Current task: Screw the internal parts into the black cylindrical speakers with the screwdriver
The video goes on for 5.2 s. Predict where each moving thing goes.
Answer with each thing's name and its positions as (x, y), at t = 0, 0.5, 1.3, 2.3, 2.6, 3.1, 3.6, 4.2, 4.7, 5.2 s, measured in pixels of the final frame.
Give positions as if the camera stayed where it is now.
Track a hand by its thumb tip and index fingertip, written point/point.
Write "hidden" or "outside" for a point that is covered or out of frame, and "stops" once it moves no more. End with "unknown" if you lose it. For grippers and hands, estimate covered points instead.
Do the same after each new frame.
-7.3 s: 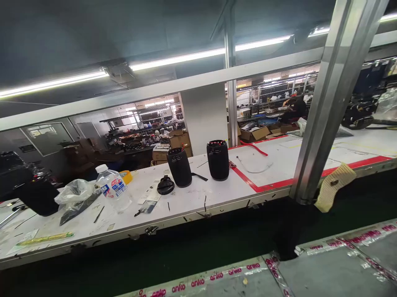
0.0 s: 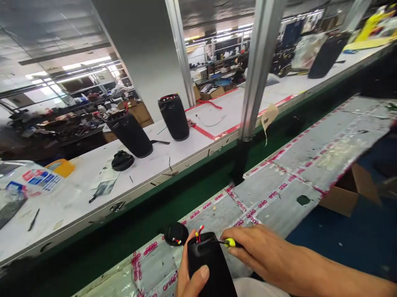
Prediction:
yellow and black utility knife: (232, 243) (223, 259) (228, 256) (221, 252) (222, 245) (213, 258) (215, 262) (216, 261) (215, 264) (211, 264)
right hand: (233, 251)/(222, 245) (228, 257)/(221, 259) (247, 250)/(231, 256) (220, 253)/(223, 249) (218, 250)/(223, 251) (217, 261)/(218, 267) (219, 267)/(219, 271) (224, 266)/(220, 270) (234, 273)/(222, 277) (222, 266)/(217, 273)

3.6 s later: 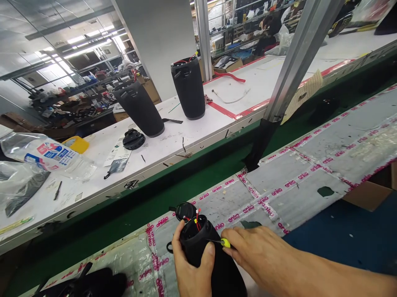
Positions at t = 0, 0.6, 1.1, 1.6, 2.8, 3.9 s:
black cylindrical speaker: (214, 261) (212, 260) (213, 261) (213, 259) (199, 257) (210, 270)
yellow and black utility knife: (227, 243) (229, 243) (228, 245) (222, 244) (233, 258) (226, 243)
left hand: (203, 239)/(182, 223) (205, 239)/(182, 224) (206, 240)/(184, 225) (205, 236)/(185, 224) (156, 236)/(177, 214) (212, 249)/(191, 225)
right hand: (232, 248)/(232, 252) (236, 247)/(233, 251) (246, 255)/(235, 258) (234, 247)/(229, 253) (227, 266)/(208, 250) (242, 236)/(226, 241)

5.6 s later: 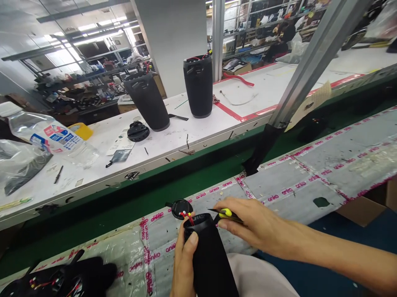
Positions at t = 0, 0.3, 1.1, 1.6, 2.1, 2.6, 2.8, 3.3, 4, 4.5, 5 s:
black cylindrical speaker: (209, 257) (213, 250) (211, 250) (209, 254) (210, 257) (211, 259) (211, 260) (212, 261) (212, 256) (227, 205) (238, 185)
yellow and black utility knife: (228, 214) (229, 207) (227, 234) (226, 240) (231, 233) (229, 236) (230, 235) (232, 235) (229, 228) (243, 205) (245, 191)
left hand: (192, 228)/(191, 214) (184, 218)/(201, 210) (182, 227)/(211, 227) (190, 237)/(195, 222) unknown
right hand: (220, 221)/(215, 215) (222, 215)/(226, 217) (226, 239)/(228, 239) (225, 244)/(225, 242) (230, 236)/(227, 237) (235, 228)/(230, 231) (242, 225)/(233, 231) (244, 226)/(236, 234) (224, 235)/(211, 221) (239, 206)/(238, 205) (243, 190)/(240, 188)

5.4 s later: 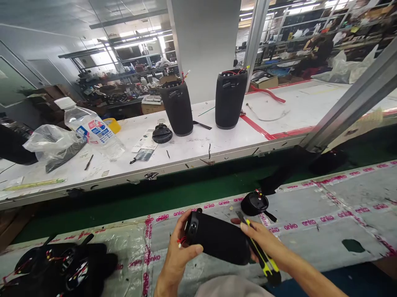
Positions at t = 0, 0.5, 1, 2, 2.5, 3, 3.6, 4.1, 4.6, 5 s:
black cylindrical speaker: (217, 238) (212, 248) (211, 250) (211, 249) (214, 268) (217, 272) (213, 273) stops
yellow and black utility knife: (261, 252) (247, 252) (244, 250) (237, 246) (235, 257) (236, 256) (234, 257) (229, 258) (237, 249) (224, 261)
left hand: (200, 243)/(189, 211) (191, 244)/(192, 214) (209, 238)/(203, 213) (200, 251)/(205, 226) (209, 262)/(198, 232) (216, 261)/(205, 231) (216, 259)/(193, 232) (214, 259)/(186, 233) (205, 255)/(189, 230) (202, 250)/(181, 225)
right hand: (240, 220)/(236, 225) (240, 252)/(227, 243) unknown

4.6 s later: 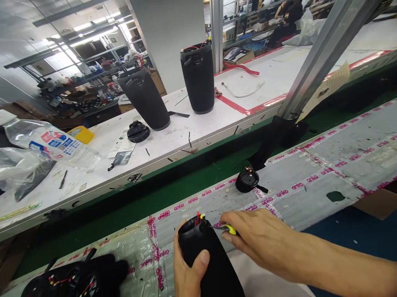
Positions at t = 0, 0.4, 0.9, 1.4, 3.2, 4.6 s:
black cylindrical speaker: (208, 261) (210, 259) (206, 257) (202, 258) hidden (214, 267)
yellow and black utility knife: (230, 229) (221, 244) (220, 246) (218, 245) (228, 237) (228, 236)
left hand: (201, 244)/(185, 223) (197, 240)/(177, 221) (201, 238)/(179, 223) (201, 238)/(176, 226) unknown
right hand: (227, 234)/(228, 234) (235, 250)/(226, 254) (232, 248)/(222, 251) (241, 256)/(224, 255) (236, 236)/(219, 233) (231, 238)/(232, 239)

